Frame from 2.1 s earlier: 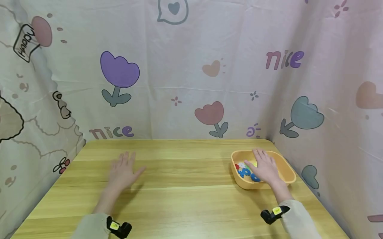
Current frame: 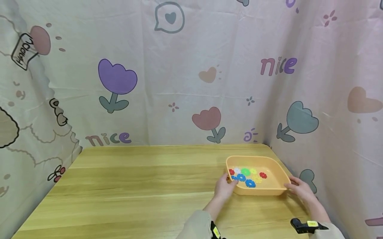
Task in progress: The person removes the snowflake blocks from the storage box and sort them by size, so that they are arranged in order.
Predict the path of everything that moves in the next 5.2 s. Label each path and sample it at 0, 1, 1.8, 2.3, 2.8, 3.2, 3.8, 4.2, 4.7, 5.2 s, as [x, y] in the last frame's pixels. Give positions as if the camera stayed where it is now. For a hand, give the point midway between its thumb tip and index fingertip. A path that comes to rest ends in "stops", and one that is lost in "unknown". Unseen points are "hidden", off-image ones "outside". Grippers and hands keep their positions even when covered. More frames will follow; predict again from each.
orange plastic storage box: [258, 176] [233, 175] [204, 179] [185, 183] [167, 188] [159, 191] stops
large yellow snowflake block: [257, 179] [235, 178] [207, 182] [191, 185] [175, 191] [167, 193] stops
green snowflake block: [245, 172] [224, 172] [197, 175] [181, 178] [165, 183] [158, 185] stops
blue snowflake block: [250, 184] [227, 183] [198, 188] [181, 192] [165, 198] [155, 201] stops
blue snowflake block: [235, 179] [211, 179] [181, 184] [163, 189] [146, 195] [137, 197] stops
left hand: [231, 178] [204, 176] [171, 183] [149, 188] [128, 194] [118, 197] stops
right hand: [285, 183] [258, 179] [228, 182] [211, 185] [194, 192] [186, 195] [194, 180] [182, 170] [159, 176] [158, 193]

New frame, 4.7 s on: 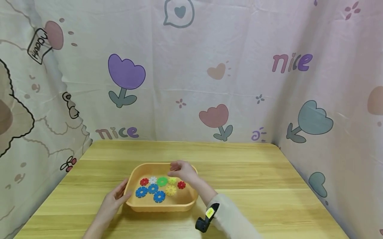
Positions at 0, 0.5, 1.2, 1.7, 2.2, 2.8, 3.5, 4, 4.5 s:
large yellow snowflake block: [171, 190] [171, 190] [169, 191] [174, 180] [198, 166] [212, 181] stops
right hand: [164, 172] [163, 188] [165, 193] [168, 179] [195, 165] [208, 180] [207, 181] [207, 175] [187, 167]

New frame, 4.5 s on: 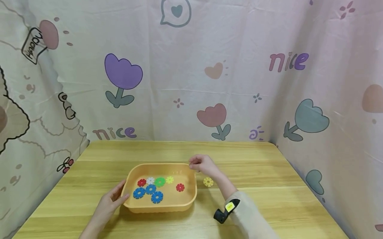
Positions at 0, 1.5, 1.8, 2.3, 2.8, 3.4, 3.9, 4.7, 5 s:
green snowflake block: [160, 182] [160, 182] [160, 182] [159, 184] [164, 182] [184, 172] [214, 175] [218, 181] [217, 181]
right hand: [185, 166] [153, 183] [153, 185] [154, 187] [157, 182] [178, 171] [209, 174] [215, 181] [214, 180]

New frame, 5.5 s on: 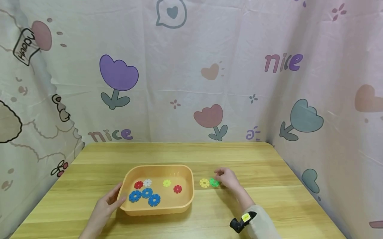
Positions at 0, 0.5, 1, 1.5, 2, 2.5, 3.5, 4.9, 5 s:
blue snowflake block: [154, 200] [154, 200] [154, 200] [154, 200] [154, 199] [156, 199] [178, 171] [226, 182] [226, 182]
right hand: [211, 177] [193, 168] [160, 177] [149, 193] [148, 202] [151, 200] [176, 171] [224, 181] [224, 181]

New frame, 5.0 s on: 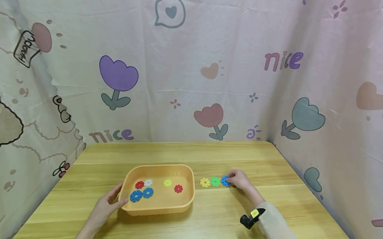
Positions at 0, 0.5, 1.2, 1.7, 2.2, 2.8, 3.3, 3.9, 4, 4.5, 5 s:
blue snowflake block: [136, 197] [136, 197] [136, 197] [136, 197] [136, 197] [136, 197] [136, 197] [135, 197] [135, 197] [136, 197] [143, 187]
right hand: [224, 181] [224, 181] [219, 173] [194, 163] [165, 167] [137, 184] [130, 192] [130, 199] [130, 200] [132, 196] [139, 187]

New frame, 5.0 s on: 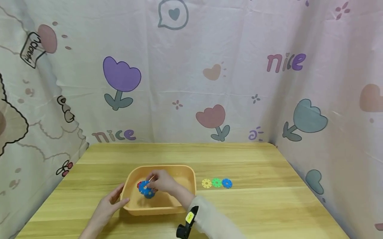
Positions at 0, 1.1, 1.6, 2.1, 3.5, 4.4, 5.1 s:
blue snowflake block: [145, 187] [199, 175] [227, 178] [239, 182] [237, 184] stops
right hand: [141, 186] [196, 174] [226, 176] [239, 182] [237, 178] [199, 162] [158, 175]

